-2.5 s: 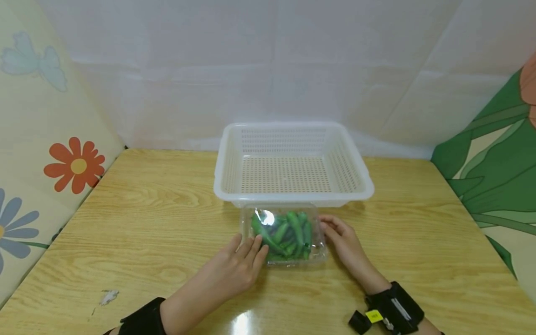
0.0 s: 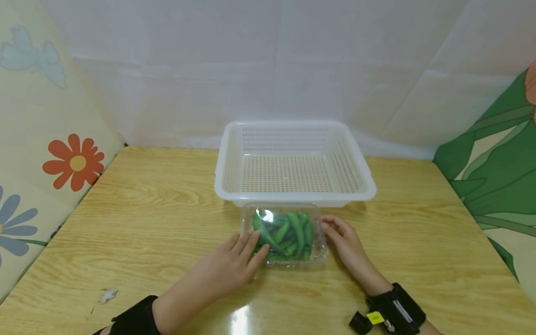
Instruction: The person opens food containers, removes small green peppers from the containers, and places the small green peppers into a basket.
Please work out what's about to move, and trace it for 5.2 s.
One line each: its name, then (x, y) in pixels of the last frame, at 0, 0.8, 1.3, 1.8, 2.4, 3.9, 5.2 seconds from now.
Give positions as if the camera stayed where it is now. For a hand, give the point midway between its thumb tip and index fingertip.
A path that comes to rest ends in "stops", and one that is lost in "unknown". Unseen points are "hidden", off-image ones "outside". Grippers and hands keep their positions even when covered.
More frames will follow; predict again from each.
left hand: (269, 257) (269, 255) (268, 253) (283, 256) (289, 255) (295, 253) (295, 250)

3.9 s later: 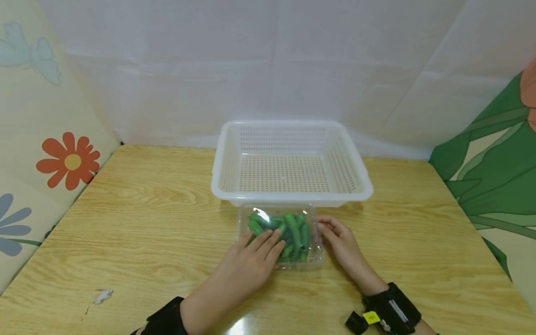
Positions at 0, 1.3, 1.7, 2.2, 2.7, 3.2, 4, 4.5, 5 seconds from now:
left hand: (292, 253) (292, 250) (291, 249) (290, 245) (294, 248) (303, 248) (309, 246) (312, 246) (317, 250)

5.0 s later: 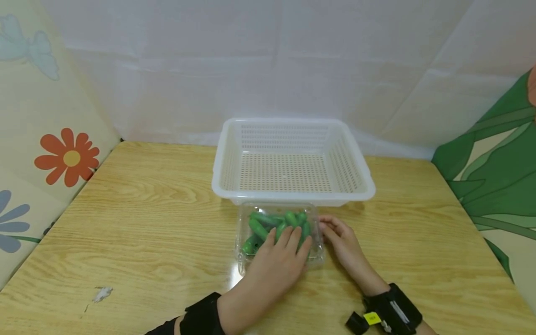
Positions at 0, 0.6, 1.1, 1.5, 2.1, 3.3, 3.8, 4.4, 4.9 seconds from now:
left hand: (319, 250) (316, 246) (317, 249) (317, 248) (318, 244) (320, 248) (319, 240) (293, 213) (269, 200)

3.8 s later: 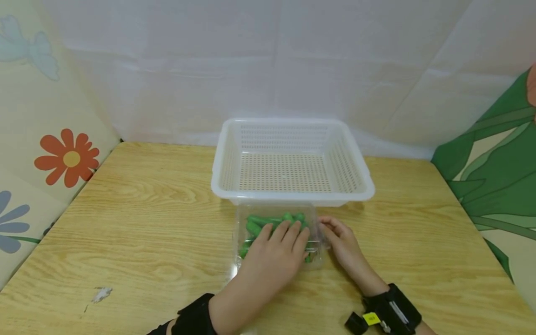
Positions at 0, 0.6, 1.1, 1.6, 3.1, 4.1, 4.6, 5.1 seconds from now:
clear plastic clamshell container of green peppers: (278, 237) (279, 236) (279, 237) (279, 238) (273, 256) (279, 269) (277, 269) (278, 264)
left hand: (319, 240) (293, 214) (269, 201) (263, 207) (244, 213) (267, 248) (256, 250) (241, 247)
right hand: (328, 222) (328, 223) (328, 225) (327, 225) (336, 274) (338, 256) (333, 255) (331, 247)

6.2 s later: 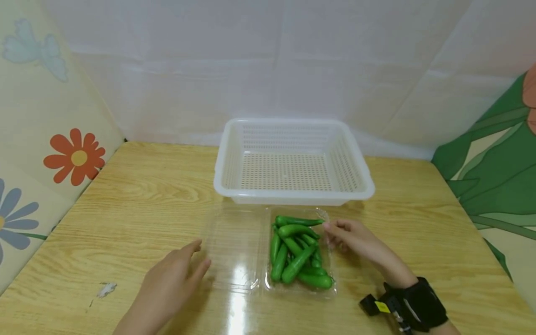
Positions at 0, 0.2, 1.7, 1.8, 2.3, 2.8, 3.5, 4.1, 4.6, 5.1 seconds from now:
left hand: (217, 251) (221, 252) (259, 231) (260, 227) (264, 214) (265, 216) (259, 219) (269, 221) (280, 229) (282, 233)
right hand: (336, 232) (336, 233) (337, 232) (337, 232) (337, 232) (337, 232) (341, 223) (333, 227) (324, 233) (318, 236)

